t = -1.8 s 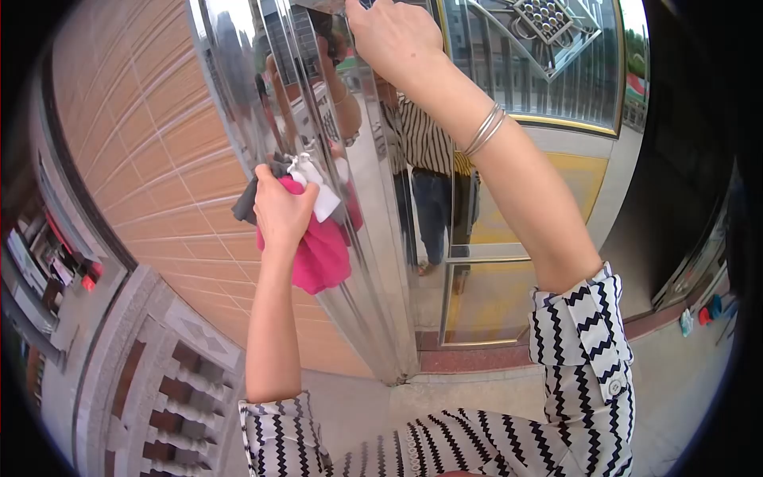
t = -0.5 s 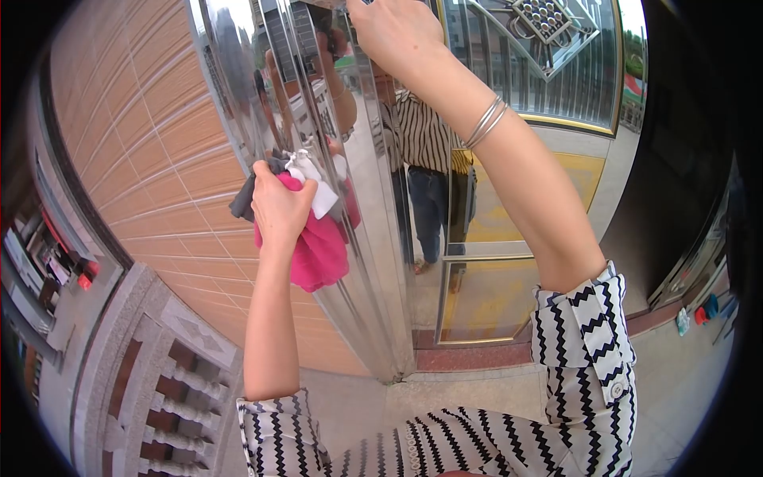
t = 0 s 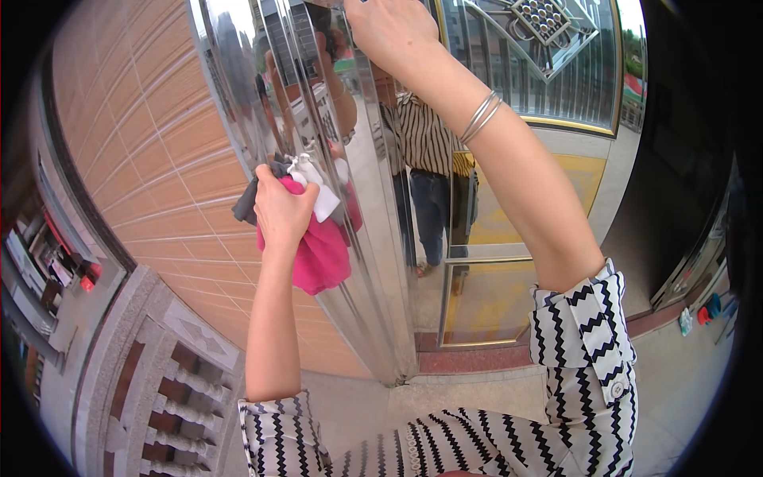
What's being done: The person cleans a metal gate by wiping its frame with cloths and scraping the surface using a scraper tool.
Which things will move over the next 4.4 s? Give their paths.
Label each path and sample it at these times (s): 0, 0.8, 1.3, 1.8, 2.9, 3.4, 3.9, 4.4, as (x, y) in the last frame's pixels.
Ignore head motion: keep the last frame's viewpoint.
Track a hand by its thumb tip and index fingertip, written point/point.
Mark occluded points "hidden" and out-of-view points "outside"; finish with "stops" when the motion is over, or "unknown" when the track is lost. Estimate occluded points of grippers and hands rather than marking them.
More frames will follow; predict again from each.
right hand: (359, 19)/(365, 11) (358, 13)/(365, 7) (354, 14)/(364, 5) (355, 18)/(365, 5) (354, 12)/(361, 1) (357, 16)/(366, 2) (359, 2)/outside outside

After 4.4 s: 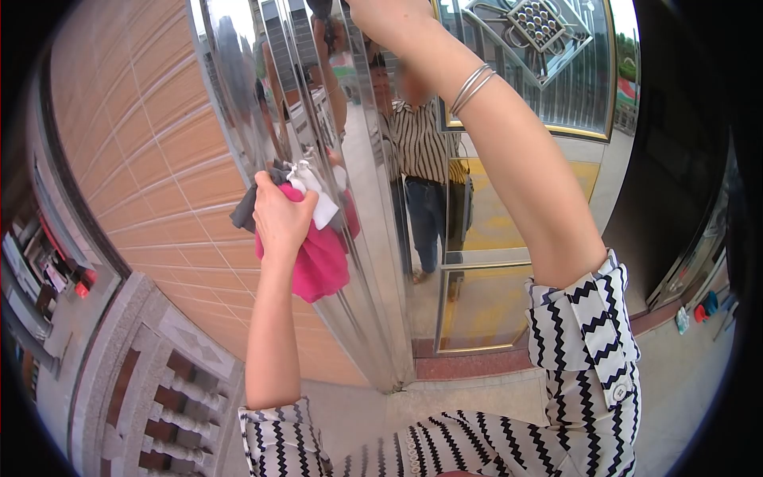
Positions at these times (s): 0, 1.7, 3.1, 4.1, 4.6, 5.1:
pink cloth: (317, 261) (317, 263) (424, 353) (364, 330) (361, 311) (369, 289)
white cloth: (317, 198) (317, 199) (416, 301) (367, 274) (338, 66) (317, 10)
gray cloth: (244, 209) (247, 208) (391, 314) (337, 304) (361, 281) (371, 261)
scraper with blue patterned handle: hidden (450, 353) (429, 333) (370, 351) (365, 328) (374, 306)
left hand: (307, 191)/(274, 180) (308, 191)/(273, 178) (416, 315)/(397, 302) (348, 316)/(326, 301) (344, 296)/(319, 284) (357, 277)/(323, 267)
right hand: outside (451, 362)/(452, 357) (437, 340)/(433, 316) (383, 268)/(382, 245) (342, 83)/(346, 57) (335, 25)/outside

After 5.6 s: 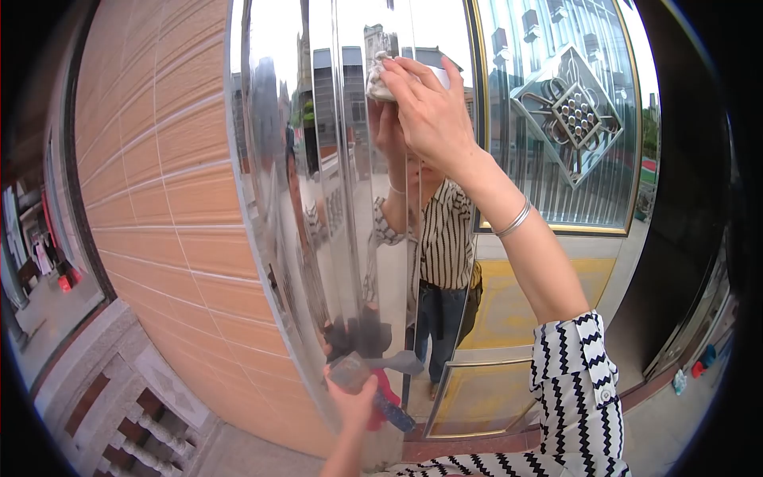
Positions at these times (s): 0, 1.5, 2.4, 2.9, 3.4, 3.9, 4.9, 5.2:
pink cloth: (381, 396) (382, 391) (382, 394) (381, 396) (383, 399) (384, 397) (388, 432) (390, 438)
white cloth: (384, 81) (378, 42) (380, 58) (387, 124) (390, 144) (392, 114) (379, 369) (387, 353)
gray cloth: (387, 363) (386, 361) (386, 361) (387, 364) (387, 368) (389, 368) (395, 405) (399, 411)
scraper with blue patterned handle: (387, 409) (388, 406) (386, 407) (386, 412) (386, 414) (386, 413) (369, 445) (368, 456)
left hand: (374, 377)/(338, 360) (373, 376)/(342, 361) (373, 375)/(343, 360) (370, 377)/(337, 361) (371, 382)/(335, 365) (371, 382)/(338, 364) (364, 412)/(353, 378) (374, 426)/(360, 384)
right hand: (400, 100)/(389, 77) (394, 56)/(385, 40) (393, 72)/(385, 55) (399, 155)/(393, 134) (399, 173)/(396, 157) (399, 144)/(394, 129) (392, 375)/(385, 360) (393, 364)/(391, 349)

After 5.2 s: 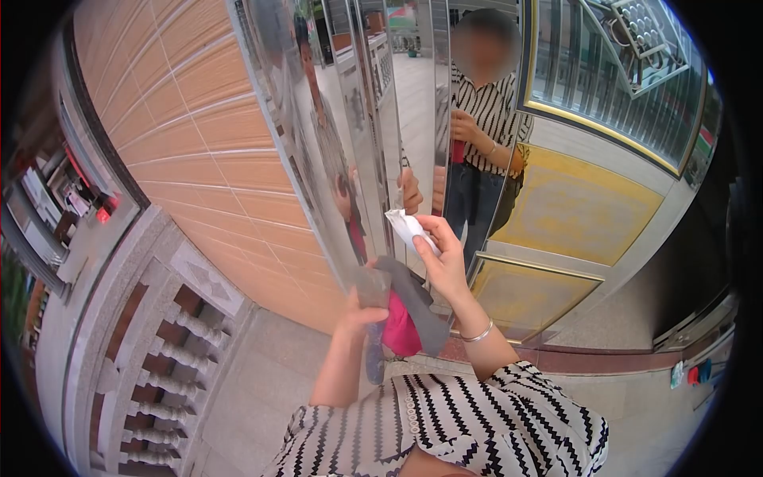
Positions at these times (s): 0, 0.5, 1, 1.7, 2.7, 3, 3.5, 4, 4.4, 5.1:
pink cloth: (401, 328) (403, 324) (384, 328) (364, 319) (365, 302) (350, 300) (366, 308) stops
white cloth: (408, 229) (379, 250) (363, 267) (340, 260) (346, 251) (326, 249) (339, 254) (333, 257) (344, 253) (340, 256)
gray cloth: (414, 298) (421, 312) (409, 318) (377, 24) (417, 108) (425, 128) (415, 183) (414, 214) (413, 212) (414, 195)
scraper with blue patterned handle: (374, 346) (387, 349) (366, 352) (335, 334) (337, 321) (326, 321) (338, 328) (333, 331) (341, 326) (339, 329)
left hand: (385, 311)/(378, 262) (394, 307)/(375, 251) (365, 310)/(377, 277) (327, 300)/(343, 280) (327, 293)/(339, 263) (314, 294)/(324, 267) (326, 298)/(335, 270) (321, 299)/(330, 275) (333, 291)/(342, 273) (330, 293)/(339, 276)
right hand: (413, 241)/(413, 224) (401, 282)/(390, 260) (396, 283)/(381, 277) (369, 12)/outside outside (414, 150)/(427, 128) (413, 204)/(411, 190) (418, 220)/(413, 206) (418, 218)/(412, 201) (419, 200)/(414, 179)

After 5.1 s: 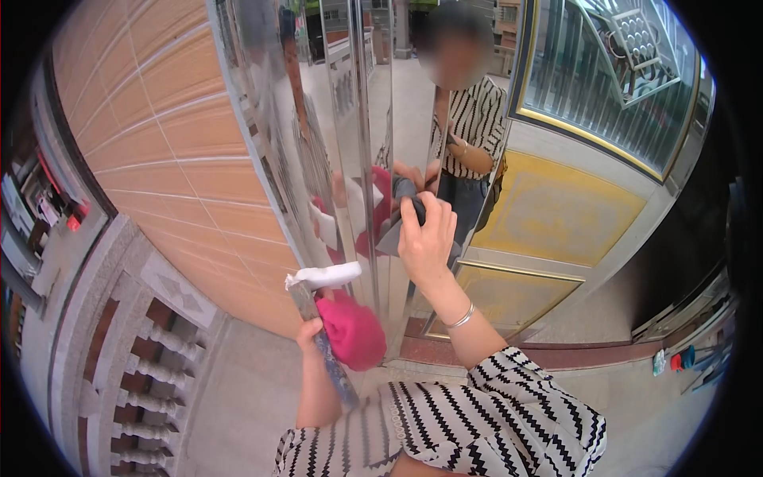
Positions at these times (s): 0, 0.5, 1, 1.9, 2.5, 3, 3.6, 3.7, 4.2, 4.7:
pink cloth: (353, 330) (350, 330) (348, 333) (323, 337) (357, 340) (345, 354) (351, 351) (354, 351) (349, 349) (349, 344)
white cloth: (325, 275) (324, 276) (326, 276) (292, 292) (328, 289) (317, 303) (326, 300) (328, 299) (321, 299) (327, 292)
gray cloth: (405, 207) (405, 187) (400, 241) (407, 272) (410, 285) (410, 259) (401, 286) (409, 265) (410, 224) (395, 192)
scraper with blue patterned handle: (329, 354) (328, 351) (328, 354) (306, 370) (330, 371) (327, 388) (328, 383) (330, 383) (325, 377) (325, 368)
left hand: (317, 318)/(324, 296) (317, 318)/(323, 296) (318, 321)/(322, 293) (289, 335)/(288, 305) (319, 330)/(317, 302) (312, 346)/(309, 317) (316, 342)/(316, 314) (316, 342)/(317, 314) (312, 339)/(312, 313) (317, 332)/(319, 306)
right hand: (410, 212)/(407, 190) (411, 199)/(408, 174) (407, 246)/(402, 232) (401, 16)/outside (408, 294)/(414, 283) (401, 273)/(406, 260) (400, 299)/(398, 287) (409, 273)/(407, 261) (404, 241)/(405, 224) (393, 215)/(390, 201)

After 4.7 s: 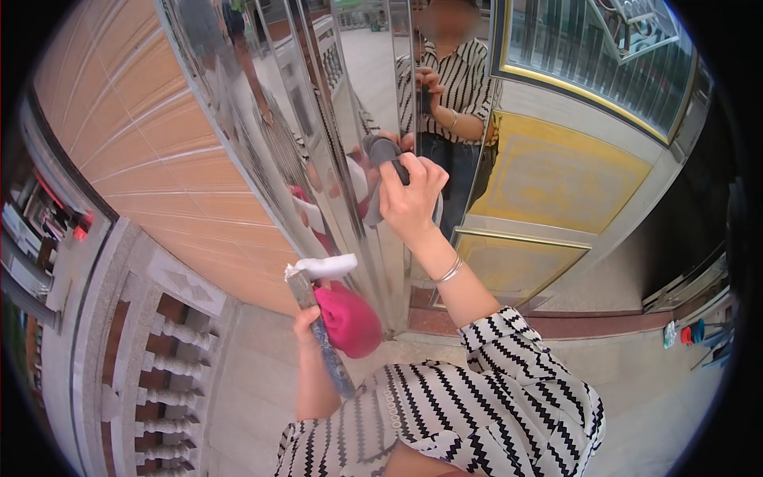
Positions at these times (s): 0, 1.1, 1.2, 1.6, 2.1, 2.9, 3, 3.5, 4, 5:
pink cloth: (349, 320) (347, 326) (350, 326) (348, 324) (335, 326) (328, 334) (330, 330) (334, 330) (343, 326) (339, 325)
white cloth: (324, 267) (320, 275) (323, 273) (314, 274) (296, 279) (295, 283) (300, 279) (307, 278) (312, 275) (306, 278)
gray cloth: (385, 159) (377, 158) (363, 86) (393, 218) (378, 193) (388, 213) (409, 133) (426, 198) (387, 236) (377, 263)
scraper with blue patterned handle: (327, 346) (327, 353) (327, 351) (324, 352) (311, 360) (311, 362) (313, 359) (311, 355) (313, 352) (312, 349)
left hand: (316, 309)/(317, 282) (312, 316)/(316, 292) (314, 315)/(320, 290) (305, 316)/(308, 291) (285, 324)/(293, 299) (286, 326)/(297, 298) (290, 323)/(304, 297) (296, 321)/(306, 291) (297, 330)/(304, 283) (299, 321)/(298, 288)
right hand: (385, 183)/(380, 169) (381, 180)/(369, 164) (375, 115)/(358, 90) (394, 233)/(387, 224) (379, 214)/(372, 200) (392, 224)/(386, 214) (412, 142)/(413, 123) (423, 202)/(438, 184) (386, 229)/(405, 210) (382, 249)/(396, 234)

